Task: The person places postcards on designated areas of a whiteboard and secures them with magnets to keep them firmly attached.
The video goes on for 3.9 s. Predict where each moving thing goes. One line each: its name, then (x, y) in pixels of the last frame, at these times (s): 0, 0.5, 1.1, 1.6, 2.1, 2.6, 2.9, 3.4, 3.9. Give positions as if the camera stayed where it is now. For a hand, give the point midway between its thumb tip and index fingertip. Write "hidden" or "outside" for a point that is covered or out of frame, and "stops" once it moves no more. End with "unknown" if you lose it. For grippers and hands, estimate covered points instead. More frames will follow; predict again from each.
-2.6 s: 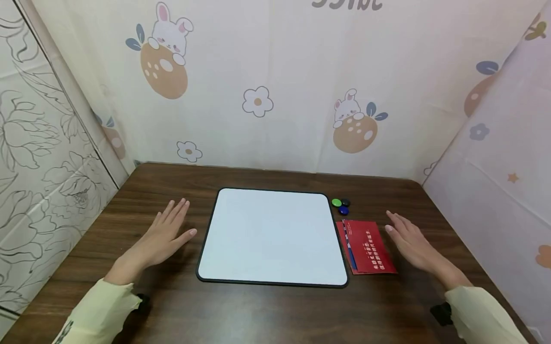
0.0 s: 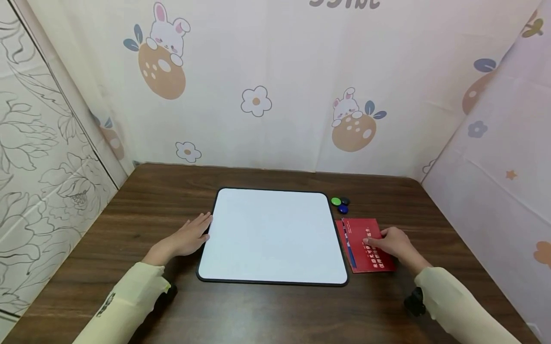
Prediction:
red postcard with small white text: (369, 245) (372, 243) (372, 243) (373, 242) (373, 239) (368, 238) (364, 235) (357, 234) (352, 232)
right hand: (385, 240) (388, 236) (391, 234) (393, 234) (393, 233) (389, 229) (385, 228) (377, 226) (372, 223)

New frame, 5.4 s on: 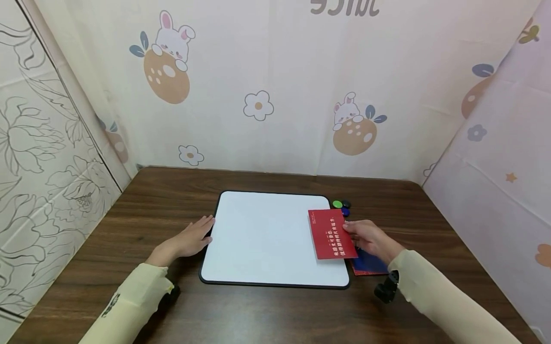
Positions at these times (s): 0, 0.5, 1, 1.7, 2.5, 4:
red postcard with small white text: (331, 234) (328, 234) (325, 236) (321, 237) stops
right hand: (353, 226) (348, 227) (345, 228) (343, 231) stops

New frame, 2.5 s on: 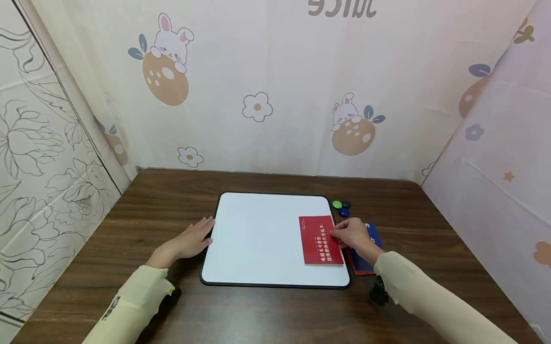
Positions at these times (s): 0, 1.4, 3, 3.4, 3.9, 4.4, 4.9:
right hand: (342, 233) (341, 234) (363, 211) (361, 209) (358, 210) (361, 209) (356, 206)

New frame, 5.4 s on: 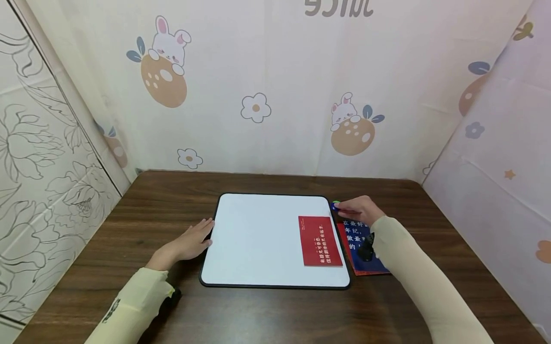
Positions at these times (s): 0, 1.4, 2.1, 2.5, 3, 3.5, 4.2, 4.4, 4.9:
round blue magnet: (334, 207) (317, 213) stops
right hand: (348, 205) (328, 210) (327, 213) (326, 213) (326, 213) (326, 213) (329, 208) (333, 206) (344, 207)

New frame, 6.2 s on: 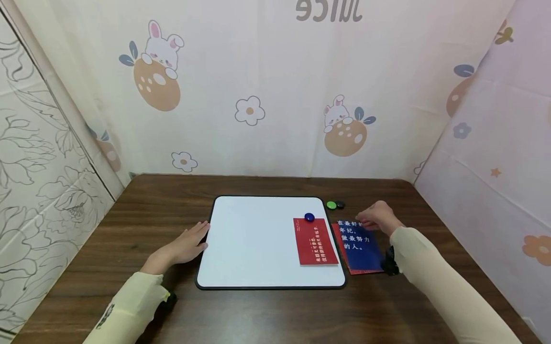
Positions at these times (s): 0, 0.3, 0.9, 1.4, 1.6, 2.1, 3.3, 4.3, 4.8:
blue postcard with white text: (362, 246) (362, 246) (362, 246) (361, 249) (361, 248) (363, 248) (368, 244) (357, 238) (346, 242)
right hand: (369, 219) (377, 224) (382, 233) (378, 238) (378, 238) (378, 238) (384, 232) (373, 226) (358, 226)

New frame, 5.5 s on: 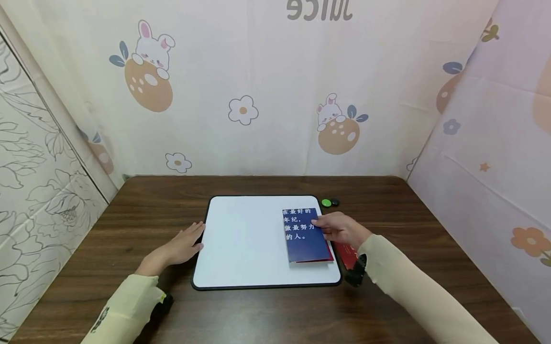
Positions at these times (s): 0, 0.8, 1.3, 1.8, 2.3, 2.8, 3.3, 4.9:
blue postcard with white text: (305, 235) (289, 233) (283, 234) (276, 233) (272, 234) (272, 236) stops
right hand: (322, 222) (308, 221) (302, 220) (295, 219) (290, 220) (291, 221) stops

